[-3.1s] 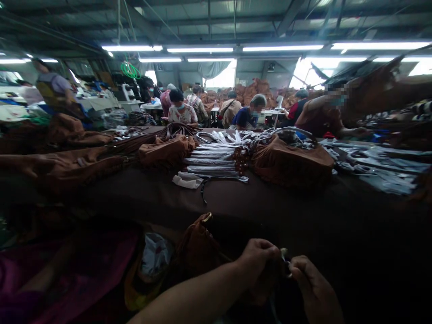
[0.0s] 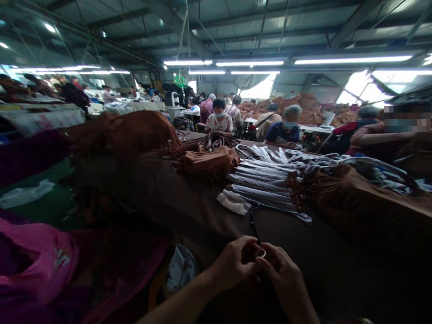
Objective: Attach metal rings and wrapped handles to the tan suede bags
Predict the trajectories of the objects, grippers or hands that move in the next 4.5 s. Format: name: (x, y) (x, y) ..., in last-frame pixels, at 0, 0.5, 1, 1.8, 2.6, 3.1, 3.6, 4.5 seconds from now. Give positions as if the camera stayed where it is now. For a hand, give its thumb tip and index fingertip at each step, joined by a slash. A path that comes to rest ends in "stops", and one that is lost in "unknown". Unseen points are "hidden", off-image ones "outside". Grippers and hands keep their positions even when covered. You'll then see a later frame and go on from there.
tan suede bag: (253, 304) (262, 309) (267, 318) (266, 322) outside outside outside hidden
gold metal ring: (261, 254) (263, 261) (269, 268) (270, 271) (270, 274) (271, 275) (272, 277) hidden
left hand: (263, 266)/(261, 243) (267, 278)/(267, 260) (277, 297)/(273, 265) (282, 303)/(273, 266) (284, 308)/(273, 270) (283, 310)/(273, 271) (283, 310)/(274, 272) (272, 289)/(272, 265)
right hand: (260, 256)/(259, 248) (265, 261)/(258, 254) (270, 269)/(263, 263) (268, 275)/(265, 262) (272, 273)/(264, 265) (271, 276)/(264, 267) (270, 280)/(267, 269) (264, 271)/(259, 260)

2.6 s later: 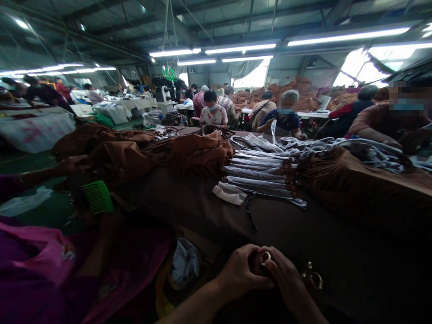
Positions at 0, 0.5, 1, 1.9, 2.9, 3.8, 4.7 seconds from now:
tan suede bag: (260, 304) (260, 305) (260, 306) hidden hidden (265, 311) outside
gold metal ring: (265, 258) (266, 259) (268, 259) hidden hidden (248, 270) (253, 282)
white-wrapped brown handle: hidden hidden hidden hidden hidden (328, 293) (322, 318)
left hand: (276, 288)/(267, 254) (276, 290)/(267, 255) (276, 290)/(268, 256) (263, 272)/(264, 250) (175, 200)/(172, 210) (265, 286)/(261, 261) (271, 298)/(266, 272)

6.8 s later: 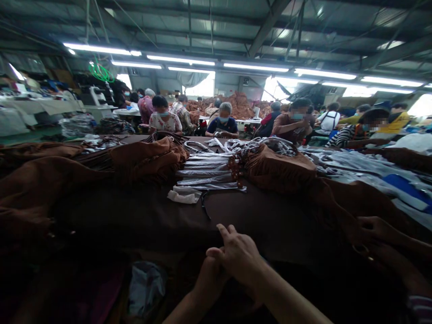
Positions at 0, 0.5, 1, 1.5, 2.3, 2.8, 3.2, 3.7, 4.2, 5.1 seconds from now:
tan suede bag: (233, 304) (229, 295) (237, 289) (245, 282) (250, 287) (250, 286) (248, 286) (247, 285) stops
gold metal ring: (257, 238) (257, 238) (257, 238) (260, 246) hidden hidden hidden hidden (253, 244) (251, 250)
white-wrapped brown handle: hidden (240, 238) (205, 208) (199, 228) (201, 225) (204, 225) stops
left hand: (237, 263)/(237, 256) (204, 235)/(205, 228) (266, 224)/(256, 224) (274, 233)/(260, 233) (261, 243)/(255, 243) (263, 249)/(257, 247) (263, 246)/(254, 245) (261, 243)/(254, 245) (262, 235)/(256, 246) (267, 238)/(256, 245)
right hand: (216, 243)/(221, 224) (278, 254)/(280, 262) (289, 212)/(273, 208) (263, 250)/(256, 239) (259, 249)/(255, 241) (257, 251)/(256, 241) stops

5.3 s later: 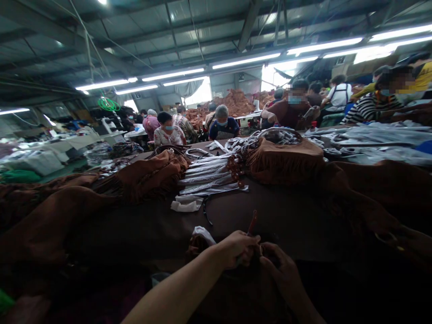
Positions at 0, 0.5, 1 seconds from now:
left hand: (264, 237)/(257, 250) (263, 249)/(256, 254) (262, 252)/(255, 257)

